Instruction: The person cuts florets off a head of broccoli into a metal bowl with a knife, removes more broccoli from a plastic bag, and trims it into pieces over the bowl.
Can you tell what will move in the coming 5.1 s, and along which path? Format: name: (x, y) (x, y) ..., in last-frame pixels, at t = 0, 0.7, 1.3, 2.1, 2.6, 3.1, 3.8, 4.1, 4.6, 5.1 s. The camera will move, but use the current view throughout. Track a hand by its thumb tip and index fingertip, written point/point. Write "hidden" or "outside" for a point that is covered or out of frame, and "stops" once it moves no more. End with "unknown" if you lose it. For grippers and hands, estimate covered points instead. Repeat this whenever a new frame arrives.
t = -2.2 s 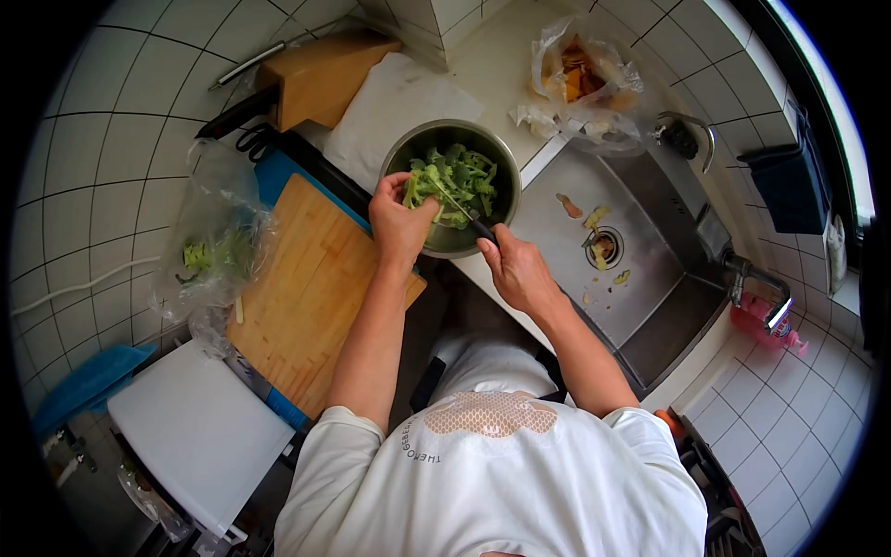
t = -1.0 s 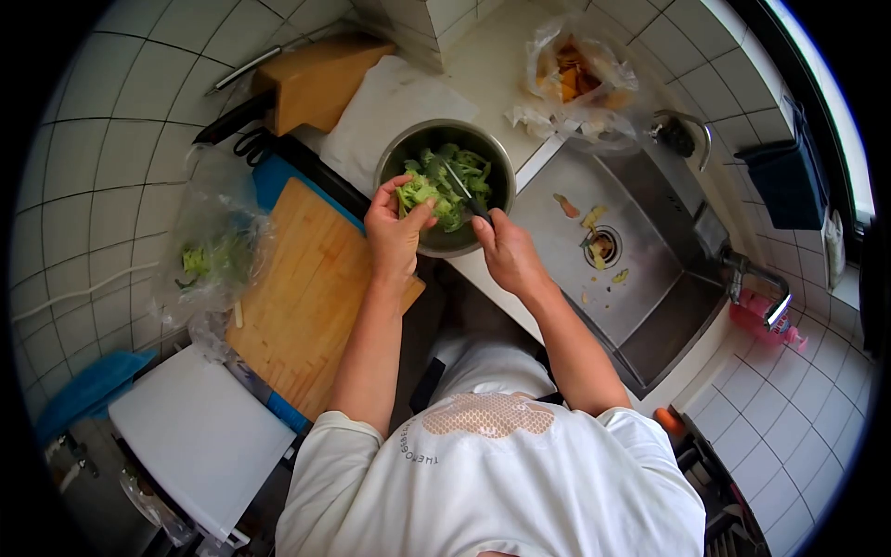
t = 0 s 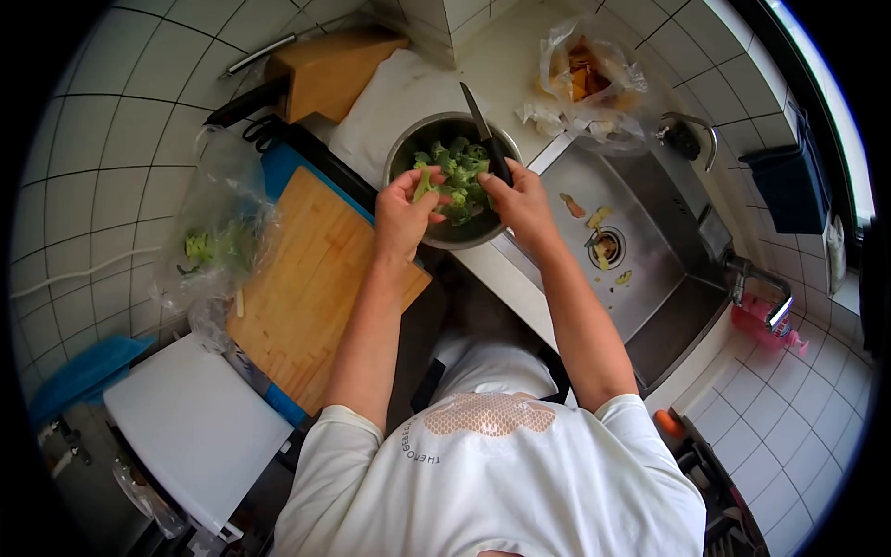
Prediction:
black-handled knife: (486, 135) (459, 139) (477, 131) (490, 146) (475, 147) (486, 139) (471, 193) stops
broccoli piece: (425, 184) (456, 182) hidden hidden hidden hidden hidden hidden hidden hidden
broccoli piece: hidden hidden hidden hidden (460, 183) (442, 182) (432, 176) (430, 175) (433, 182) (448, 193)
left hand: (440, 191)/(439, 169) (464, 187)/(457, 176) (416, 184)/(411, 170) (438, 191)/(436, 174) (452, 199)/(457, 167) (453, 182)/(451, 174) (437, 176)/(430, 165) (434, 177)/(427, 168) (435, 185)/(433, 176) (450, 195)/(451, 186)
right hand: (479, 177)/(484, 181) (475, 185)/(482, 180) (506, 172)/(503, 163) (493, 186)/(492, 179) (466, 189)/(473, 178) (486, 174)/(488, 176) (486, 229)/(491, 211) (485, 234)/(490, 215) (480, 239)/(486, 218) (475, 225)/(483, 205)

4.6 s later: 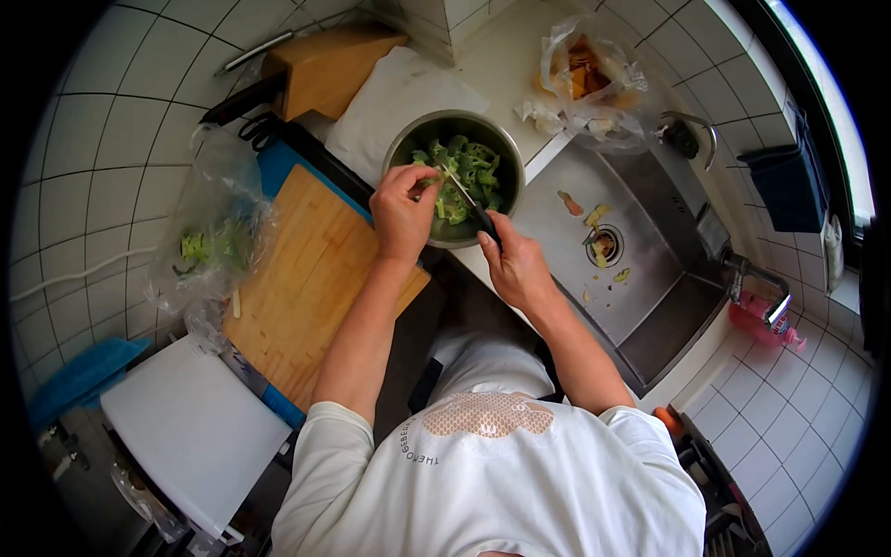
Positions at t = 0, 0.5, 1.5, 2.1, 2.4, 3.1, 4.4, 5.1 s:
black-handled knife: (471, 202) (468, 196) (495, 182) (493, 183) (492, 179) (490, 150) (470, 197) (468, 197)
broccoli piece: (433, 180) (448, 192) hidden hidden hidden hidden hidden hidden
broccoli piece: hidden hidden hidden (433, 173) (427, 172) (461, 182) (442, 185) (428, 180)
left hand: (435, 183)/(433, 174) (450, 194)/(452, 185) (425, 187)/(427, 182) (427, 191)/(426, 175) (436, 190)/(421, 176) (459, 192)/(453, 169) (448, 188)/(435, 171) (433, 186)/(419, 170)
right hand: (480, 237)/(487, 217) (475, 223)/(484, 204) (501, 211)/(507, 199) (499, 212)/(505, 199) (497, 211)/(502, 200) (489, 188)/(495, 175) (479, 224)/(490, 215) (479, 227)/(487, 220)

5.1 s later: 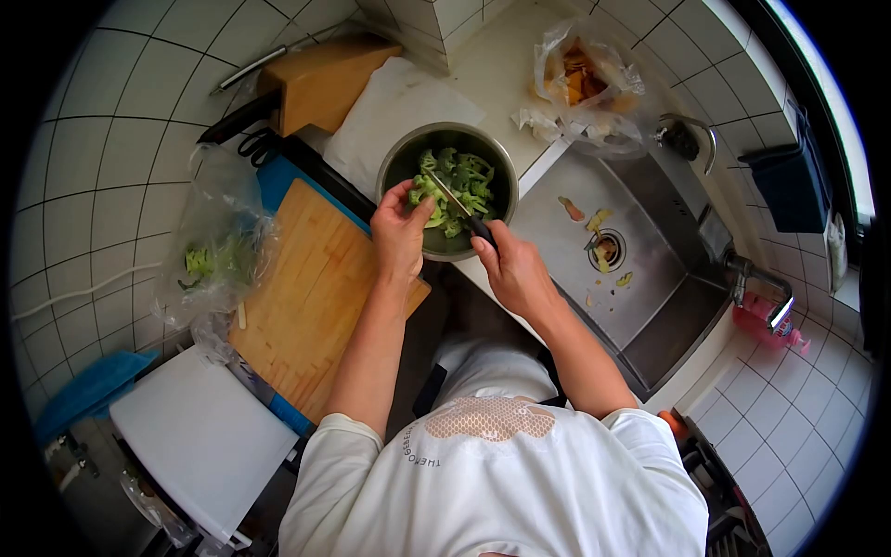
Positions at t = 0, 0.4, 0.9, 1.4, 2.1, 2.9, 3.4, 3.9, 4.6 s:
right hand: (475, 241)/(484, 233) (476, 246)/(486, 234) (476, 243)/(490, 236) (472, 239)/(489, 237) (463, 236)/(481, 232) (467, 230)/(485, 230) (487, 236)/(498, 228) (486, 247)/(497, 233) (487, 250)/(503, 246)

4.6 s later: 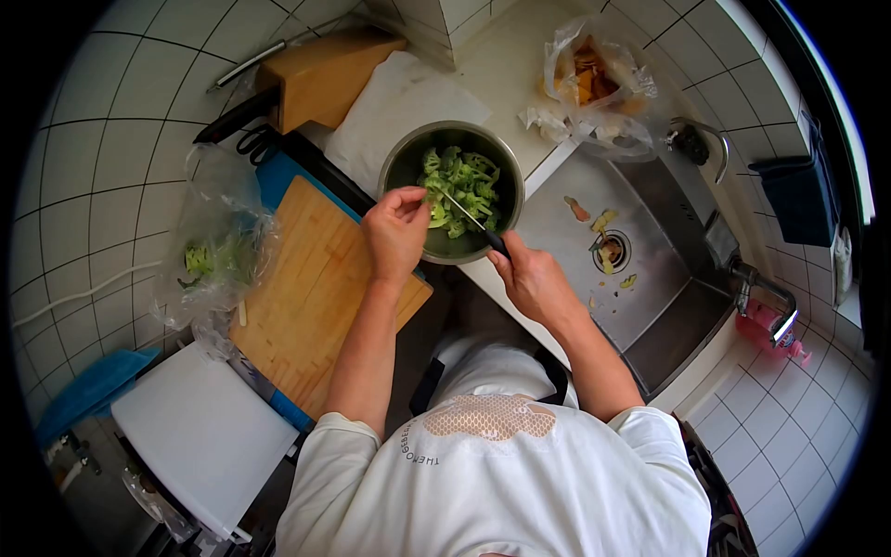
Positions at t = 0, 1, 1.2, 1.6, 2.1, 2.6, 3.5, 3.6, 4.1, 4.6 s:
black-handled knife: (480, 227) (472, 221) (473, 219) (500, 201) (501, 183) (487, 149) (511, 159) stops
broccoli piece: hidden hidden hidden hidden (442, 170) (460, 183) hidden hidden hidden hidden
left hand: (426, 202)/(423, 193) (433, 203)/(429, 196) (443, 205)/(441, 199) (424, 198)/(416, 173) (442, 175)/(441, 159) (452, 193)/(453, 174) (466, 224)/(475, 192) (456, 208)/(464, 190) (440, 180)/(439, 174) (436, 192)/(422, 165)
right hand: (490, 256)/(507, 251) (480, 245)/(497, 242) (475, 238)/(494, 235) (506, 228)/(521, 226) (505, 212)/(519, 211) (480, 187)/(483, 185) (509, 191)/(517, 184) stops

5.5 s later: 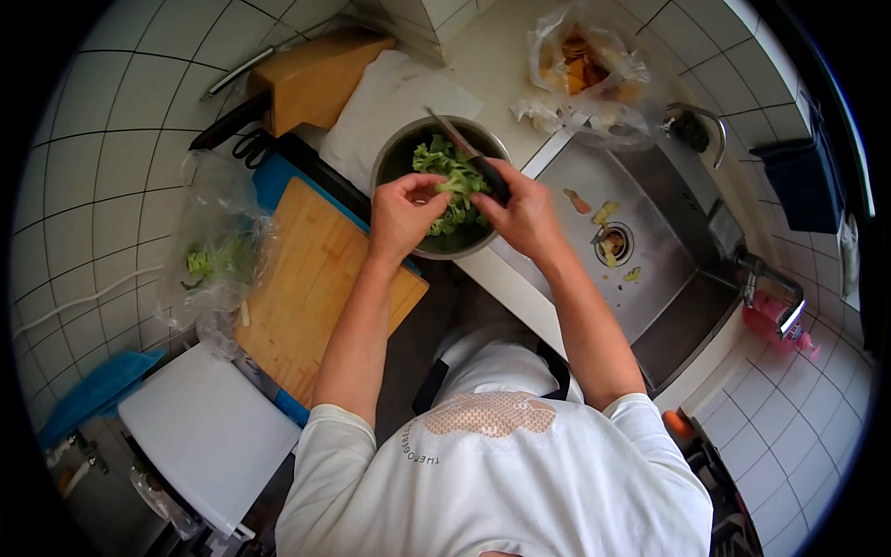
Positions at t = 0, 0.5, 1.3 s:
black-handled knife: (472, 155) (467, 150) (473, 208)
broccoli piece: (458, 185) (452, 191) (420, 182)
left hand: (448, 193)/(443, 181) (454, 195)/(449, 181) (426, 184)/(419, 175)
right hand: (478, 194)/(484, 173) (466, 190)/(472, 178) (486, 234)/(493, 226)

